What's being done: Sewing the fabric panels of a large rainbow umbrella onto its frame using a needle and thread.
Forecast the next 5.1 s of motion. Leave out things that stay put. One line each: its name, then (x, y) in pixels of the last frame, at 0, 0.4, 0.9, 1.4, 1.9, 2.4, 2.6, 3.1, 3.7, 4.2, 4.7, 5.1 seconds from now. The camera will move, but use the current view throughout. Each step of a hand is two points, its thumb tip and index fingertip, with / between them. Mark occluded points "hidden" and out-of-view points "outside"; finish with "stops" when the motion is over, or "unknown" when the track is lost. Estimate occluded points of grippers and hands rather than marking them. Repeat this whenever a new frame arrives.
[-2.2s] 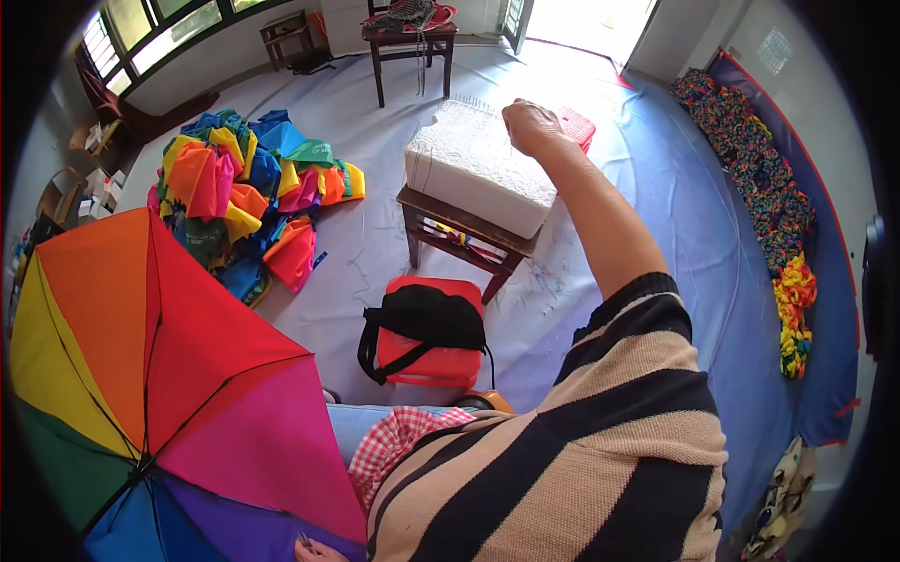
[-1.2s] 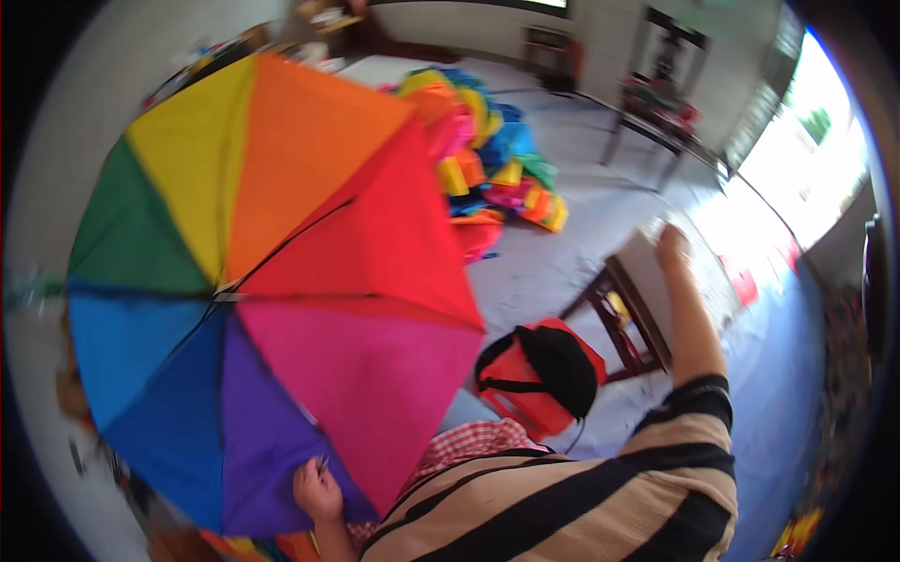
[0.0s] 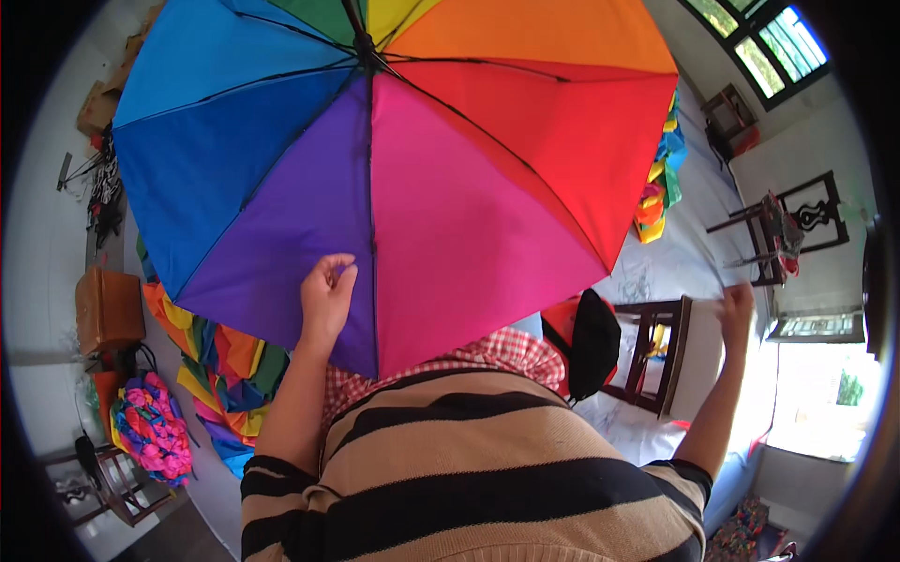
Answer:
large rainbow umbrella: (382, 119) (364, 119) (364, 119) (378, 123) (382, 125) (373, 133) (366, 131) (369, 118) (368, 117) (370, 121) stops
small metal thread snips: (335, 275) (378, 269) (303, 259) (297, 223) (294, 198) (383, 195) (354, 194) (354, 176) (349, 180) (352, 160) (325, 157) (330, 156)
sewing needle with thread: hidden (396, 212) (471, 181) hidden hidden hidden hidden (390, 160) (375, 150) (366, 143) (354, 153) (357, 153)
left hand: (351, 270)/(347, 259) (365, 223)/(405, 226) (334, 261)/(338, 271) (359, 234)/(344, 234) (294, 195)/(278, 181) (381, 199)/(365, 193) (369, 199)/(354, 199) (368, 176)/(363, 175) (369, 180)/(363, 179) (356, 153)/(354, 145) (345, 161)/(342, 159) (351, 158)/(348, 158)
right hand: (724, 291)/(726, 293) (408, 212)/(410, 217) (480, 194)/(475, 197) (676, 168)/(669, 163) (449, 234)/(455, 234) (432, 195)/(439, 194) (431, 199)/(437, 197) (408, 160)/(409, 157) (392, 155)/(393, 150) (381, 152)/(376, 143) (385, 141)/(384, 137) (387, 141)/(384, 137)

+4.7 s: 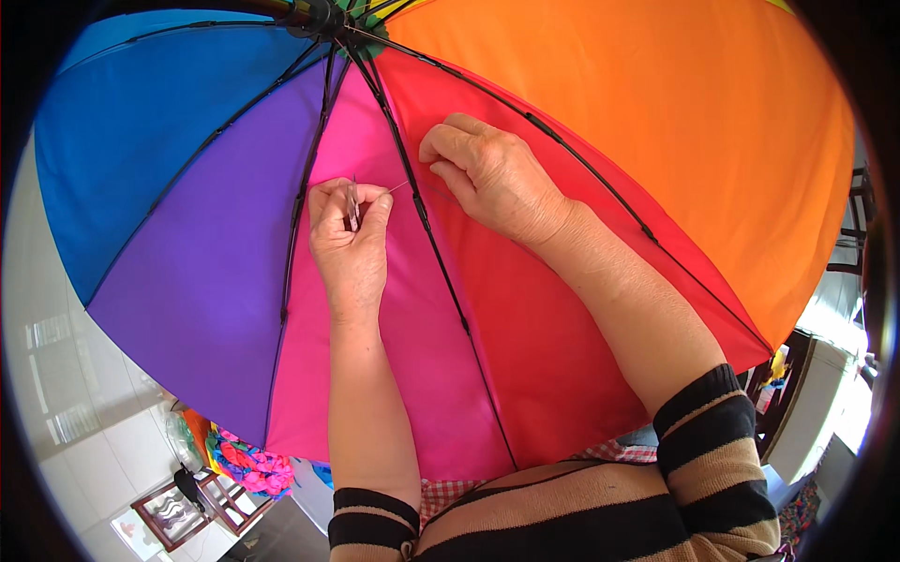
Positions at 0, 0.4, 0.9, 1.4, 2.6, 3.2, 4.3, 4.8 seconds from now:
small metal thread snips: (352, 207) (358, 205) (386, 212) (413, 190) (395, 194) (356, 204) (395, 190) (409, 201)
sewing needle with thread: (397, 187) (401, 188) (515, 109) hidden (414, 166) (403, 184) (430, 174) hidden
left hand: (386, 203)/(380, 203) (393, 197)/(388, 202) (424, 196)/(388, 173) (445, 192)/(394, 161) (399, 180)/(394, 181) (382, 196)/(377, 201) (416, 183)/(411, 184) (435, 198)/(425, 160)
right hand: (442, 163)/(439, 157) (445, 163)/(439, 156) (568, 89)/(548, 80) unknown

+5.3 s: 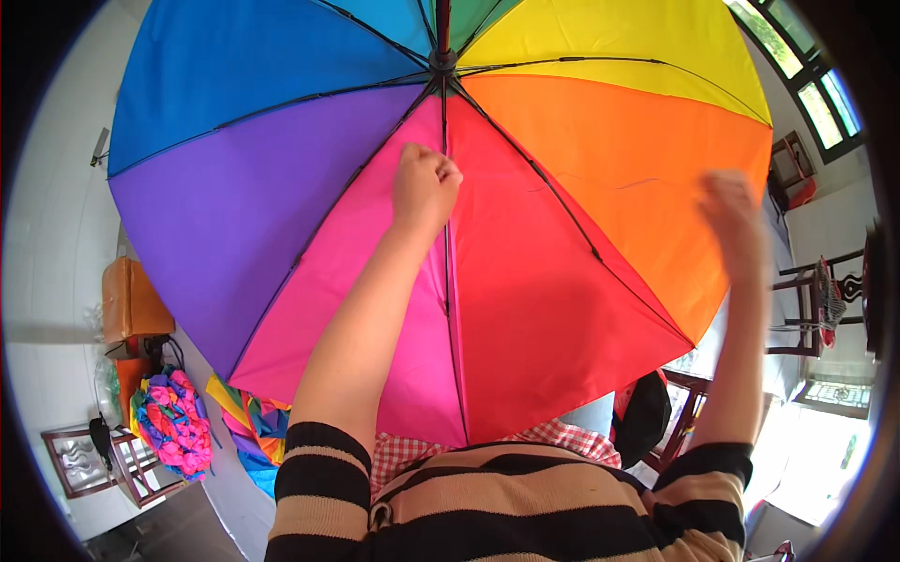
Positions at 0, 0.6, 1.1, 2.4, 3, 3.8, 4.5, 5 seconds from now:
large rainbow umbrella: (443, 133) (439, 172) (460, 166) (474, 163) (455, 228) (457, 251) (439, 261) (445, 263)
small metal thread snips: (440, 170) (465, 146) (498, 169) (449, 219) (431, 292) (420, 297) (431, 295) (431, 297)
sewing needle with thread: hidden hidden hidden hidden (480, 330) (464, 298) (461, 299) (474, 300)
left hand: (448, 173)/(445, 164) (470, 153)/(469, 158) (477, 176)/(475, 179) (450, 228)/(438, 224) (460, 301)/(450, 297) (454, 302)/(457, 297) (446, 291)/(451, 298) (459, 297)/(464, 299)
right hand: (718, 196)/(710, 185) (513, 160)/(509, 154) unknown

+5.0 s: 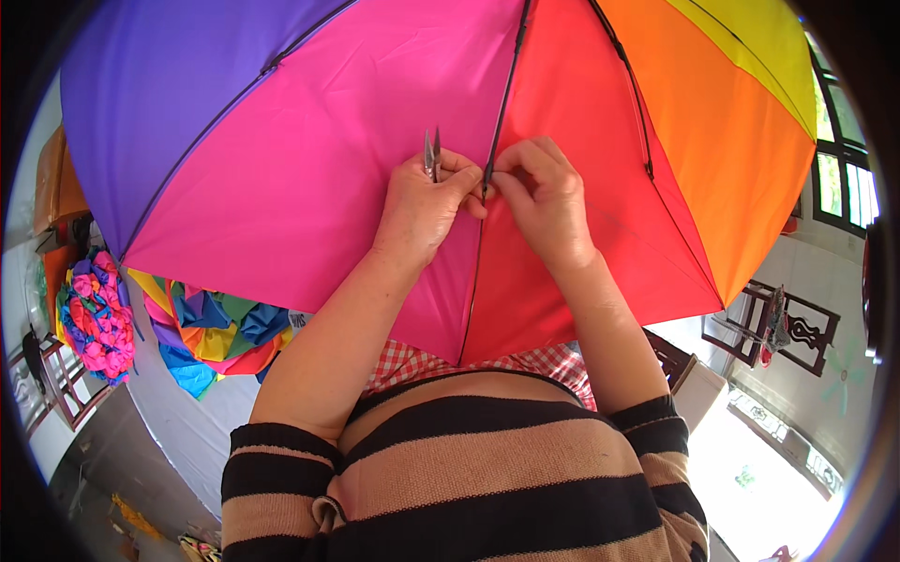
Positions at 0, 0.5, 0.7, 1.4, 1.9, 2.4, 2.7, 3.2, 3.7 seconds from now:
large rainbow umbrella: (464, 119) (478, 114) (492, 104) (486, 106) (486, 105) (483, 111) (477, 113) (468, 119) (468, 124)
sewing needle with thread: (491, 174) (523, 161) (537, 156) (536, 162) (489, 175) (480, 166) (469, 167) stops
left hand: (472, 166)/(476, 171) (471, 171)/(460, 158) (474, 173)/(466, 160) (464, 165)/(465, 160) (460, 164)/(466, 162) (465, 159)/(469, 164) (456, 154)/(457, 165) (446, 156)/(453, 166) (458, 154)/(462, 168)
right hand: (509, 173)/(507, 160) (768, 246)/(770, 238) (573, 160)/(580, 161) (578, 163)/(581, 158) (510, 187)/(514, 180) (503, 177)/(503, 170) (509, 191)/(505, 184) (512, 198)/(514, 194) (516, 198)/(516, 192)

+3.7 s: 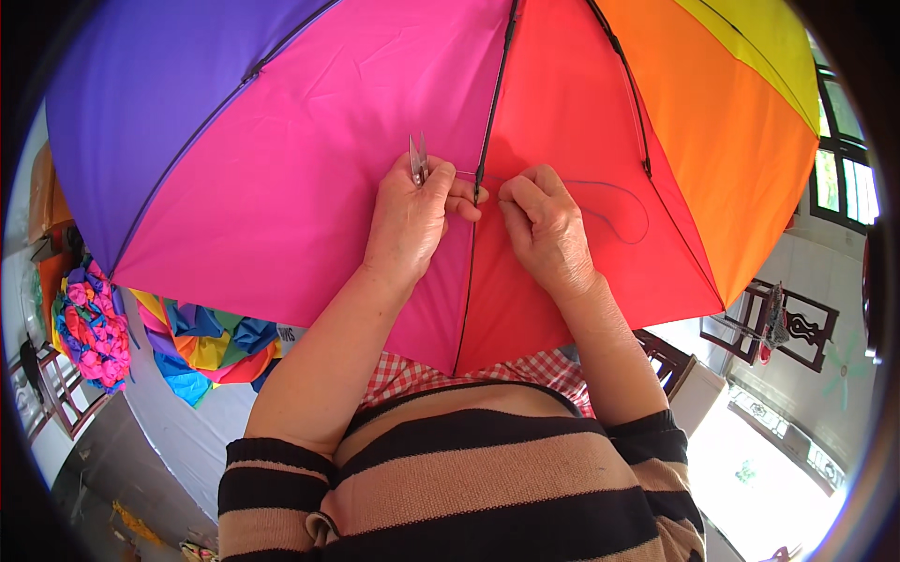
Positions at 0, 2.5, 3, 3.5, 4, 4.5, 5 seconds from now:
large rainbow umbrella: (461, 126) (476, 100) (488, 103) (485, 110) (488, 82) (476, 77) (501, 36)
small metal thread snips: (419, 162) (440, 162) (481, 168) (420, 121) (362, 84) (451, 168) (437, 142)
sewing needle with thread: (464, 173) (619, 131) (833, 223) (842, 245) (668, 204) (522, 244) (511, 211)
left hand: (451, 158)/(456, 173) (466, 156)/(460, 160) (478, 180)/(472, 167) (452, 182)/(450, 177) (341, 83)/(337, 71) (447, 176)/(433, 159) (460, 147)/(449, 133)
right hand: (512, 203)/(512, 198) (649, 138)/(650, 134) (849, 257)/(840, 249) (856, 284)/(848, 260) (691, 211)/(692, 212) (538, 246)/(546, 245) (522, 203)/(530, 202)

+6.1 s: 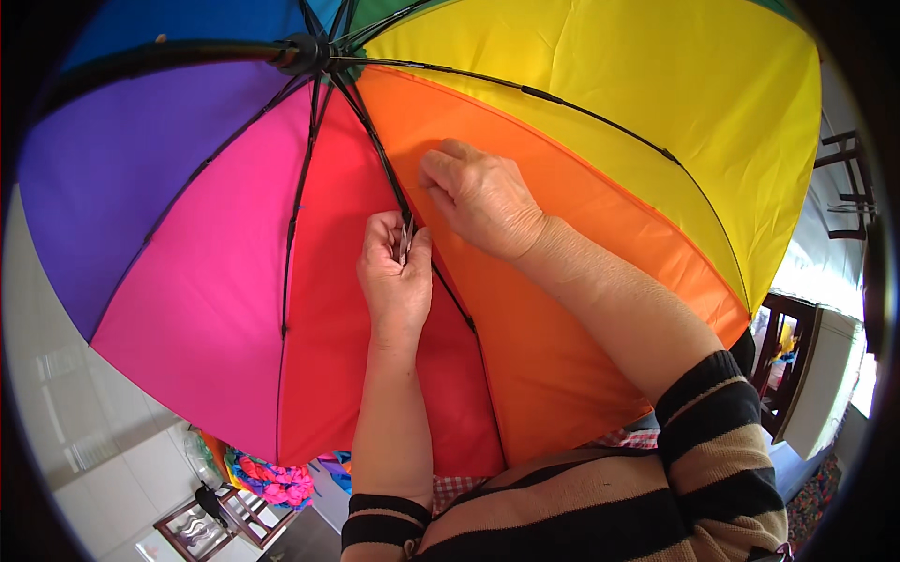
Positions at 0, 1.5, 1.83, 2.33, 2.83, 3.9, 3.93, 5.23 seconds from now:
large rainbow umbrella: (387, 148) (384, 160) (387, 161) (388, 163) (391, 163) (408, 154) (407, 153) (412, 165)
small metal thread snips: (405, 240) (346, 227) (345, 227) (342, 232) (345, 232) (410, 207) (408, 206) (481, 222)
sewing needle with thread: (420, 183) (397, 204) (396, 206) (392, 204) (396, 205) hidden (825, 118) hidden
left hand: (423, 231)/(410, 233) (376, 203)/(381, 208) (374, 205)/(378, 212) (372, 205)/(376, 212) (376, 206)/(380, 213) (433, 207)/(393, 199) (433, 206)/(394, 198) (462, 217)/(452, 203)
right hand: (443, 183)/(444, 176) (436, 181)/(433, 177) (435, 183)/(432, 176) (434, 184)/(431, 177) (433, 185)/(433, 178) (827, 127)/(826, 123) (810, 123)/(809, 120) unknown

